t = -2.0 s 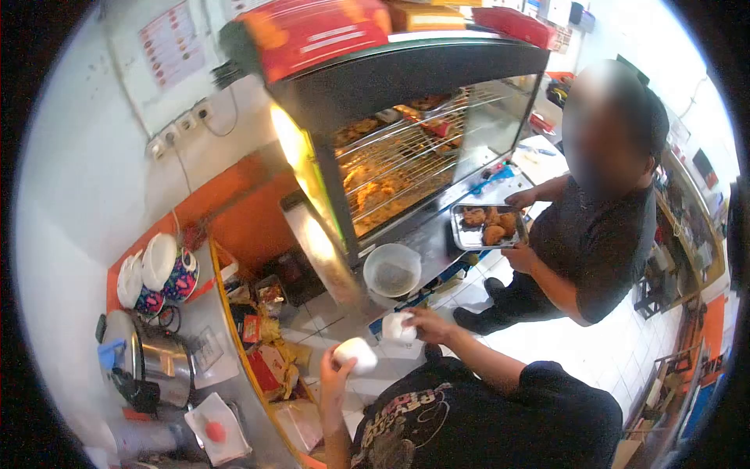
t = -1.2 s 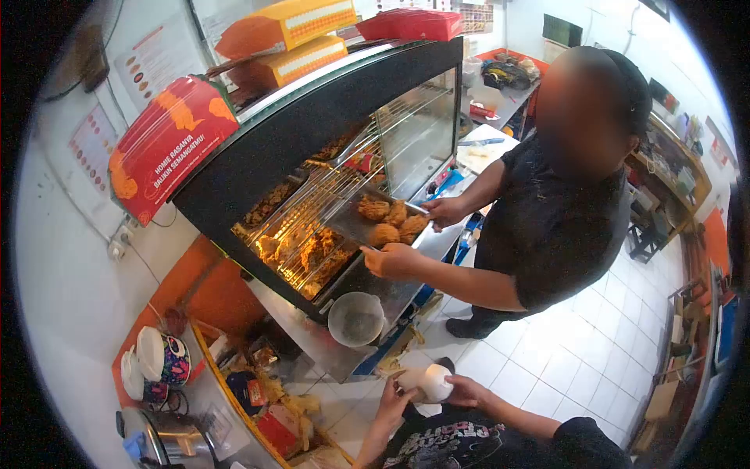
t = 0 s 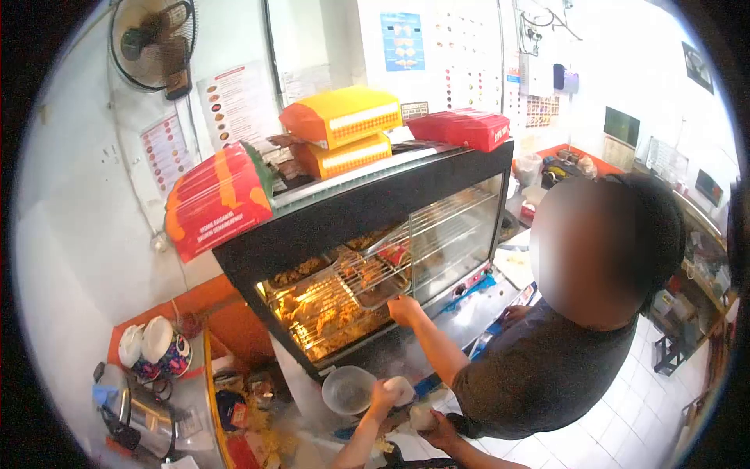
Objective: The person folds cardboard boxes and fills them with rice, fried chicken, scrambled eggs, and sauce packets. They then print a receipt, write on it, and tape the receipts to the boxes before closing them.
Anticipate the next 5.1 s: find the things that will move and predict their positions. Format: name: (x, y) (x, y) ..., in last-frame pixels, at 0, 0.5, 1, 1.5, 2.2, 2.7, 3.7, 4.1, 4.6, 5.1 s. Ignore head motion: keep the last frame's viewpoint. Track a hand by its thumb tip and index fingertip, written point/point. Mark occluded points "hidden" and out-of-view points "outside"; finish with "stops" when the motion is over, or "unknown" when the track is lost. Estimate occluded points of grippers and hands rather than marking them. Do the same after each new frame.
white wrapped rice portion: (398, 390) (399, 361) stops
white wrapped rice portion: (422, 416) (427, 357) stops
red cardboard meal box: hidden hidden hidden hidden (442, 109) (456, 63) (546, 280) (515, 296) (488, 303) (491, 304)
sliding glass warmer door: (451, 240) (451, 240) (451, 240) (451, 240) (451, 240) (451, 240) (457, 230) (424, 256) (381, 266) (381, 266)
left hand: (401, 388)/(390, 378) (403, 354)/(396, 339) (461, 93)/(453, 92) unknown
right hand: (424, 417)/(420, 411) (427, 351)/(437, 352) (440, 384)/(441, 387) unknown

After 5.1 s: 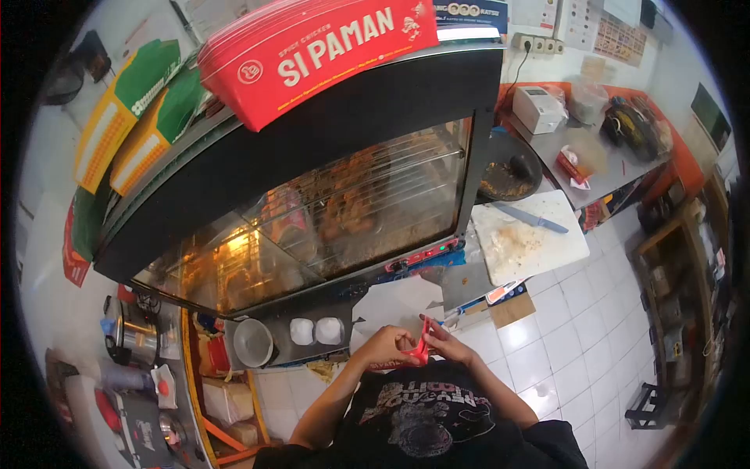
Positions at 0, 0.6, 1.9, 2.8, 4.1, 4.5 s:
red cardboard meal box: (401, 322) (391, 332) (422, 304) (401, 317) (413, 285) (501, 296)
left hand: (416, 355)/(408, 345) (375, 326)/(374, 321) (408, 307)/(409, 288) (363, 330)/(362, 309) (445, 324)/(445, 315) (453, 347)/(454, 328)
right hand: (425, 332)/(422, 314) (423, 343)/(419, 317) (450, 286)/(452, 267) (437, 334)/(439, 288) (440, 334)/(475, 275) (515, 315)/(515, 308)

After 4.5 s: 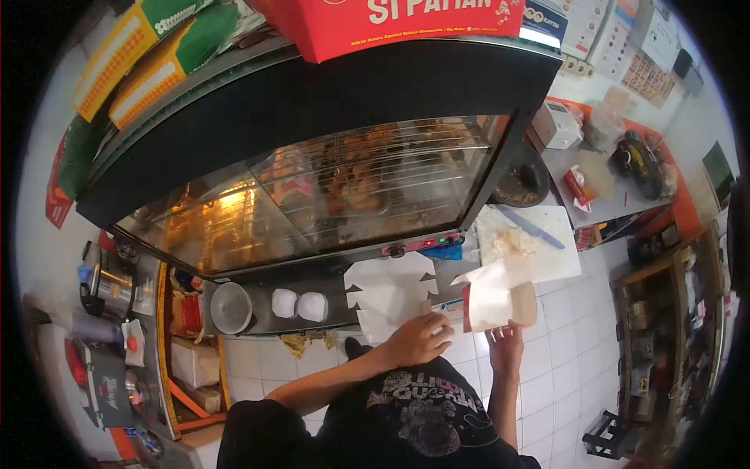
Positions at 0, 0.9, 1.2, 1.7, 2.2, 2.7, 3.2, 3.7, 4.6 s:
red cardboard meal box: (498, 299) (422, 269) (415, 270) stops
red cardboard meal box: (390, 295) (256, 349) (273, 330) (203, 335) (177, 338) (214, 334) (216, 326) (225, 306) (345, 303)
left hand: (446, 343)/(449, 324) (308, 366)/(305, 358) (290, 336)/(282, 310) (240, 337)/(223, 305) (212, 336)/(204, 318) (213, 345)/(218, 327) (226, 315)/(235, 310) (259, 327)/(268, 319) (320, 312)/(311, 291)
right hand: (509, 320)/(509, 313) (422, 292)/(416, 295) (349, 299)/(349, 281) (273, 340)/(268, 324) (241, 362)/(226, 331) (264, 311)/(269, 294) (243, 363)/(226, 334) (266, 337)/(265, 299) (360, 324)/(393, 305)

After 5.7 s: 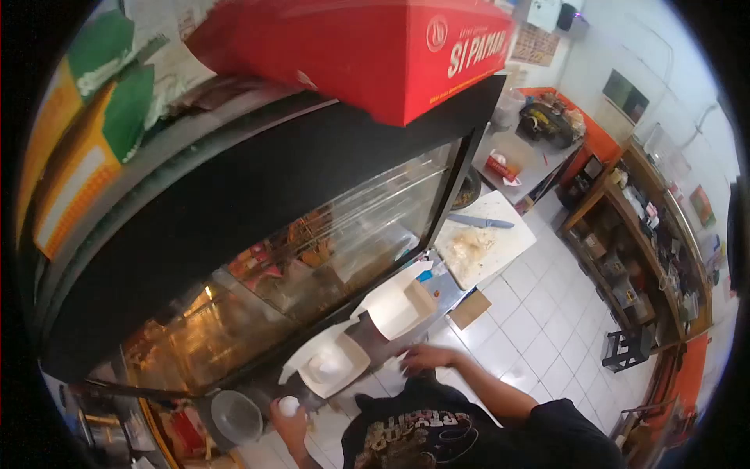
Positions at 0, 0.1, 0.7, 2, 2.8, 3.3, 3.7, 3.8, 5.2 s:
white wrapped rice portion: (288, 406) (307, 405) (399, 304) (387, 316) stops
sliding glass warmer door: (369, 229) (369, 229) (369, 229) (308, 265) (239, 311) (239, 311) (239, 311) (239, 311) (296, 267)
left hand: (304, 400)/(283, 390) (324, 401)/(301, 389) (437, 291)/(420, 283) (379, 231)/(389, 204) (428, 329)/(425, 317) (392, 394)/(380, 376) (341, 388)/(325, 374) (260, 372)/(233, 368) (270, 345)/(228, 357)
right hand: (403, 357)/(396, 350) (440, 322)/(431, 319) (473, 229)/(470, 239) (531, 201)/(491, 196) (376, 228)/(378, 203) (349, 161)/(343, 144) (352, 191)/(347, 171) (363, 220)/(367, 191) (377, 344)/(374, 319)

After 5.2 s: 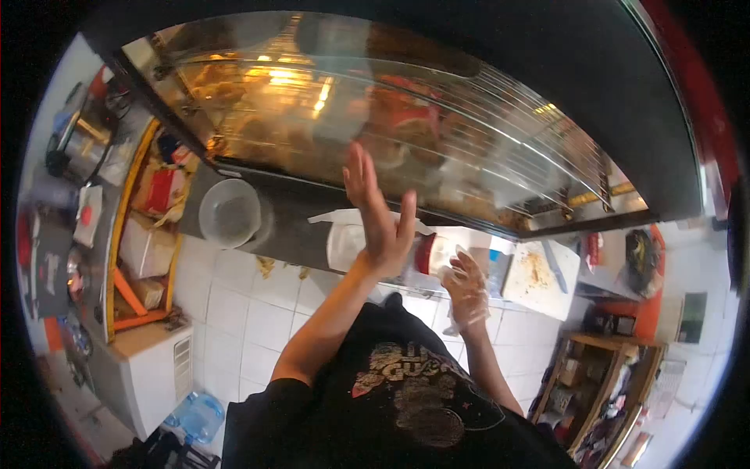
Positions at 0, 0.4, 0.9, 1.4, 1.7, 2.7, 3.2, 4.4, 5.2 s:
red cardboard meal box: (354, 245) (354, 245) (354, 245) (354, 245) (354, 245) (354, 245) (369, 245) (388, 246) (388, 246)
round fried chicken piece: hidden hidden hidden hidden (385, 101) (329, 169) (392, 237) (401, 246) (401, 246)
sliding glass warmer door: (264, 100) (277, 107) (396, 150) (483, 159) (483, 159) (483, 159) (483, 159) (511, 181) (257, 117)
sliding glass warmer door: (469, 147) (506, 169) stops
left hand: (392, 184)/(330, 152) (205, 115)/(192, 110) (276, 167)/(262, 137) (259, 278)/(245, 258) (274, 297)/(263, 281) (294, 295)/(279, 276) (346, 266)/(332, 241) (608, 260)/(627, 238) (405, 185)/(401, 166)
right hand: (445, 272)/(460, 251) (462, 294)/(467, 279) (348, 235)/(342, 210) (325, 155)/(358, 124) (340, 108)/(354, 98) (310, 190)/(336, 146) (390, 260)/(406, 229) (573, 269)/(576, 263) (494, 279)/(493, 270)

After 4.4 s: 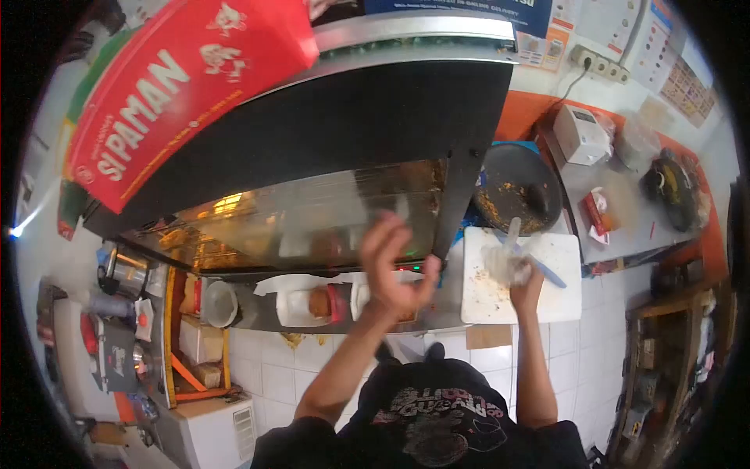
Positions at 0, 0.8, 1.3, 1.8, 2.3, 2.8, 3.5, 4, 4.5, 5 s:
white wrapped rice portion: (364, 299) (364, 299) (364, 299) (366, 301) (483, 324) (584, 303) (635, 235) (647, 229) (640, 229) (619, 197)
red cardboard meal box: (381, 300) (381, 300) (378, 302) (380, 303) (482, 322) (577, 306) (625, 240) (637, 232) (631, 234) (613, 203)
red cardboard meal box: (307, 304) (307, 304) (311, 305) (314, 308) (400, 344) (506, 316) (610, 270) (634, 268) (634, 272) (601, 225)
red meal box with rice and chicken: (599, 212) (599, 212) (599, 212) (599, 212) (599, 212) (599, 212) (603, 213) (618, 211) (624, 210) (624, 210)
small paper receipt: (599, 236) (599, 236) (599, 236) (599, 236) (599, 236) (603, 233) (623, 239) (629, 230) (622, 225) hidden
oblong fried chicken piece: (407, 313) (407, 313) (407, 313) (396, 312) (519, 328) (605, 301) (648, 235) (654, 222) (646, 223) (630, 197)
sliding glass warmer door: (357, 217) (215, 238) (235, 228) (235, 228) hidden hidden hidden hidden hidden hidden
left hand: (438, 258)/(412, 223) (229, 268)/(214, 261) (342, 292)/(331, 289) (350, 297)/(349, 299) (464, 327)/(458, 321) (575, 304)/(569, 302) (635, 235)/(631, 242) (651, 232)/(646, 239) (645, 231)/(640, 239) (616, 191)/(611, 195)
right hand: (509, 268)/(510, 259) (420, 309)/(422, 300) (404, 308)/(406, 296) (445, 330)/(446, 319) (589, 313)/(589, 307) (603, 249)/(606, 235) (623, 230)/(621, 223) (637, 215)/(634, 210) (626, 241)/(621, 232) (637, 220)/(634, 207)

